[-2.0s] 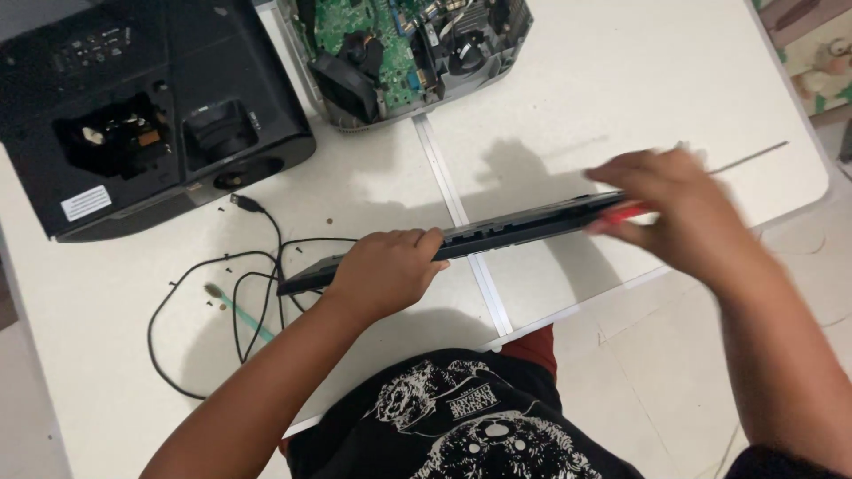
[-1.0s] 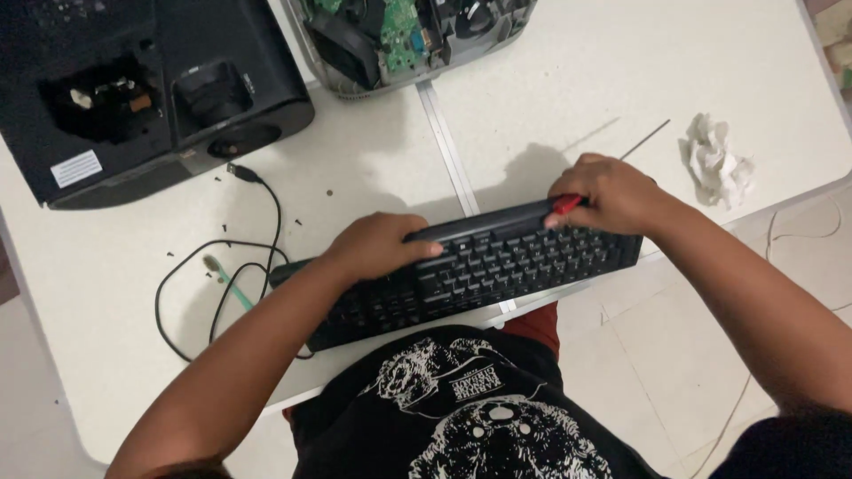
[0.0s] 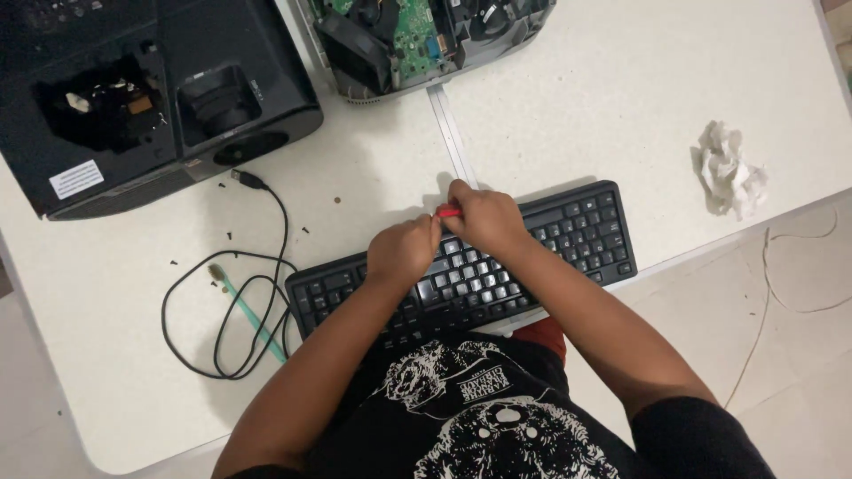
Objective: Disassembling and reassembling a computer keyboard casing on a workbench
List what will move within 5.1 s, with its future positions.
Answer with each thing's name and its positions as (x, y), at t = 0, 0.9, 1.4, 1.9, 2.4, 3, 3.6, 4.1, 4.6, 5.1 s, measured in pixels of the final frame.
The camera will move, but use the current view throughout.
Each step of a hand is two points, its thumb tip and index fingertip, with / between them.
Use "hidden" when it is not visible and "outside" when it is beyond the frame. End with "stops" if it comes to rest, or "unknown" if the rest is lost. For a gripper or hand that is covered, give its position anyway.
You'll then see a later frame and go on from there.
black wired keyboard: (461, 277) (464, 272) (465, 263) (454, 253) (462, 249) (469, 253) (465, 263) (476, 305) (468, 305) (488, 323)
red-handled screwdriver: (450, 212) (594, 143) stops
left hand: (438, 223)/(423, 238) (436, 222)/(419, 239) (458, 219)/(437, 234) (453, 196)/(435, 219) (448, 190)/(433, 215) (439, 220)/(421, 227) (424, 239)/(404, 254) (465, 317)/(429, 289) (456, 327)/(431, 299) (440, 372)/(453, 340)
right hand: (446, 216)/(456, 204) (560, 158)/(575, 133) (614, 149)/(606, 170) (622, 200)/(608, 220) (600, 211)/(584, 220) (575, 249)/(564, 250) (544, 283)/(538, 290) (480, 271)/(485, 256) (466, 300)/(479, 282) (509, 351)/(517, 328)

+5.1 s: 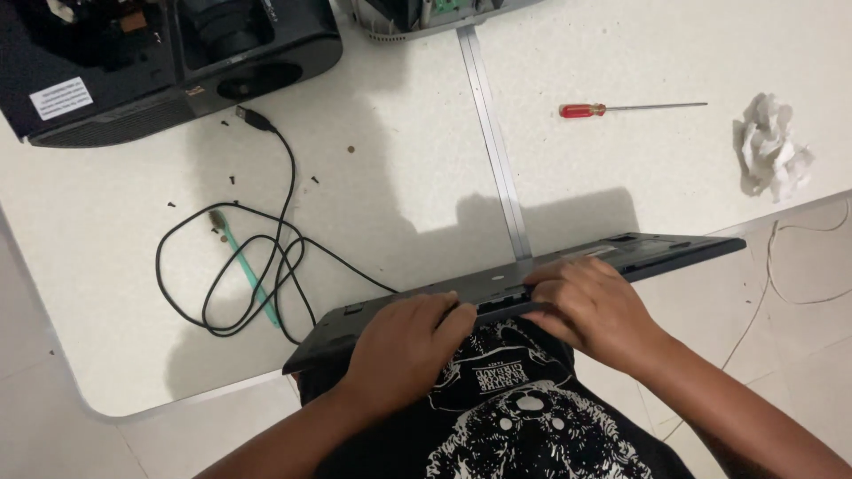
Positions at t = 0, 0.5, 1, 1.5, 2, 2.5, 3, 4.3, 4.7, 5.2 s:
left hand: (451, 336)/(470, 305) (462, 335)/(471, 322) (471, 334)/(473, 319) (473, 343)/(473, 309) (469, 335)/(468, 303) (498, 316)/(488, 279) (503, 324)/(497, 284) (500, 337)/(495, 334) stops
right hand: (526, 319)/(536, 296) (529, 331)/(524, 314) (525, 329)/(510, 311) (627, 156)/(620, 101) (619, 292)/(593, 237) (608, 285)/(595, 251) (549, 308)/(537, 278) (535, 321)/(514, 302) stops

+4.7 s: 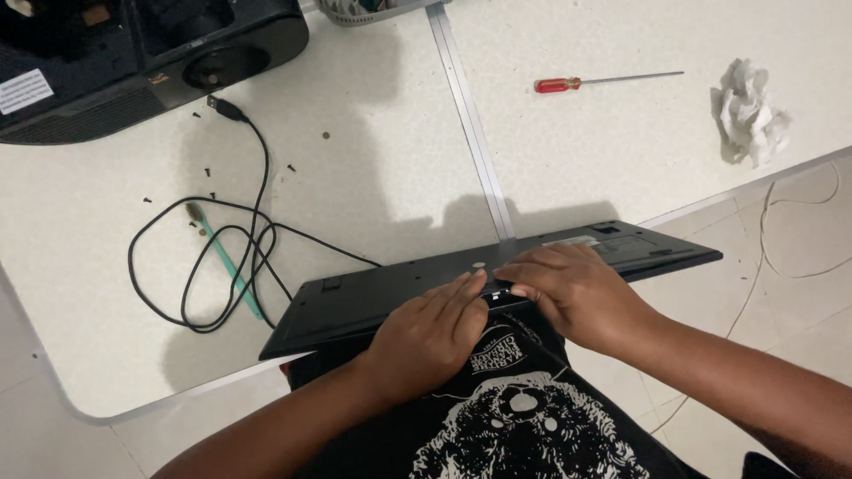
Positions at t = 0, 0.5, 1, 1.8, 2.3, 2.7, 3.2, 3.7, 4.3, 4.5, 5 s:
black wired keyboard: (485, 277) (484, 274) (489, 271) (481, 177) (477, 170) (476, 172) (481, 160) (483, 157) (481, 154) (484, 159) (480, 149)
left hand: (485, 308)/(477, 311) (482, 309)/(477, 309) (483, 299)/(479, 296) (413, 260)/(407, 218) (435, 245)/(441, 193) (442, 235)/(453, 193) (442, 223)/(454, 174) (445, 225)/(457, 173) (456, 232)/(453, 167) (450, 195)/(454, 164) (445, 179)/(452, 153)
right hand: (518, 293)/(497, 274) (517, 294)/(497, 278) (528, 299)/(513, 261) (518, 222)/(497, 202) (500, 227)/(492, 191) (498, 227)/(486, 188) (501, 220)/(492, 174) (486, 219)/(481, 205) (466, 209)/(464, 178) (467, 205)/(461, 175) (471, 193)/(477, 187)

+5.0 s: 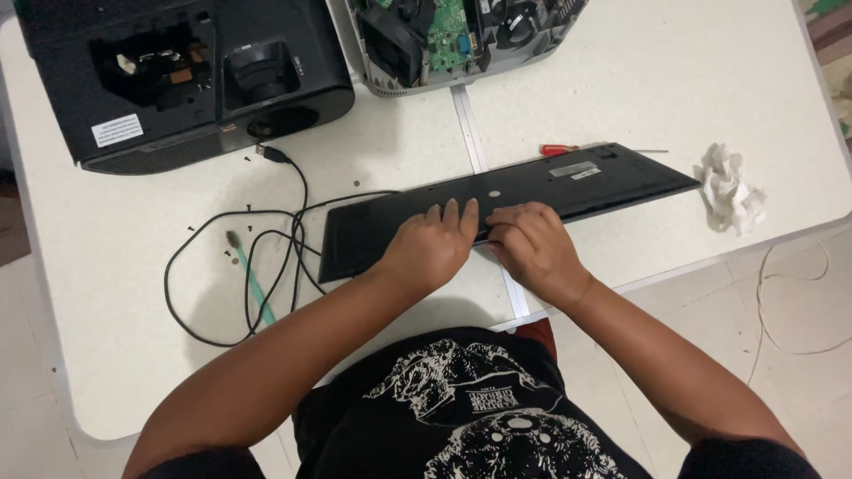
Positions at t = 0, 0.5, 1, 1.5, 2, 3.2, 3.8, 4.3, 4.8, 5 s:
black wired keyboard: (495, 204) (501, 208) (508, 222) (501, 219) (502, 219) (474, 230) (478, 227) (478, 229) (499, 196) (501, 196)
left hand: (463, 227)/(470, 206) (469, 221)/(466, 206) (473, 247)/(461, 232) (476, 241)/(455, 231) (474, 236)/(456, 222) (449, 214)/(439, 185) (440, 285)/(449, 235) (390, 285)/(411, 250) (388, 242)/(366, 220) (401, 215)/(401, 215)
right hand: (486, 240)/(491, 235) (488, 229)/(500, 223) (483, 232)/(495, 219) (496, 186)/(517, 175) (525, 172)/(521, 147) (527, 210)/(546, 165) (513, 247)/(527, 184) (510, 281)/(502, 227) (539, 221)/(534, 182) (537, 225)/(533, 185)

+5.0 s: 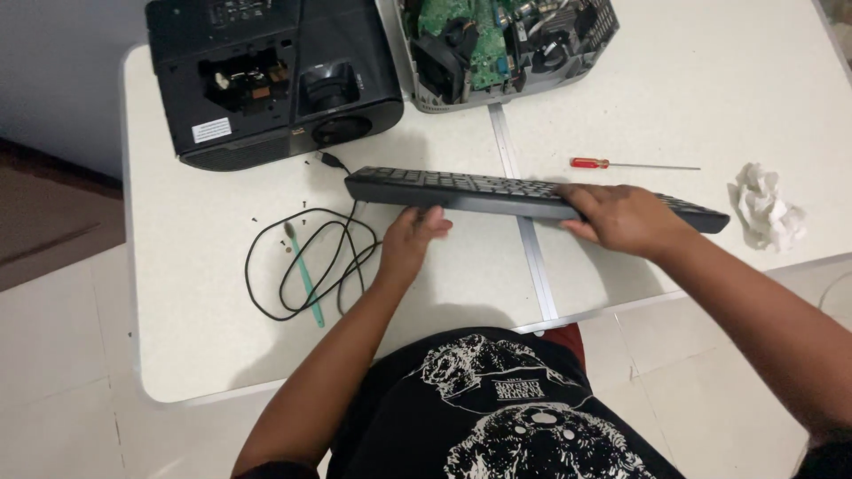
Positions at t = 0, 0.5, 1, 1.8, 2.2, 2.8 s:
black wired keyboard: (530, 198) (518, 215) (516, 216) (514, 221) (513, 222) (506, 221)
crumpled white tissue: (767, 206) (767, 206) (767, 206) (680, 187) (523, 182) (653, 204)
left hand: (437, 211)/(437, 215) (431, 213)/(436, 227) (431, 219)/(442, 238) (392, 243)/(388, 226) (385, 224)/(375, 196) (348, 247)/(358, 215)
right hand: (564, 227)/(560, 190) (574, 248)/(564, 218) (609, 271)/(609, 214) (686, 204)/(687, 188) (514, 203)/(524, 177) (644, 230)/(639, 207)

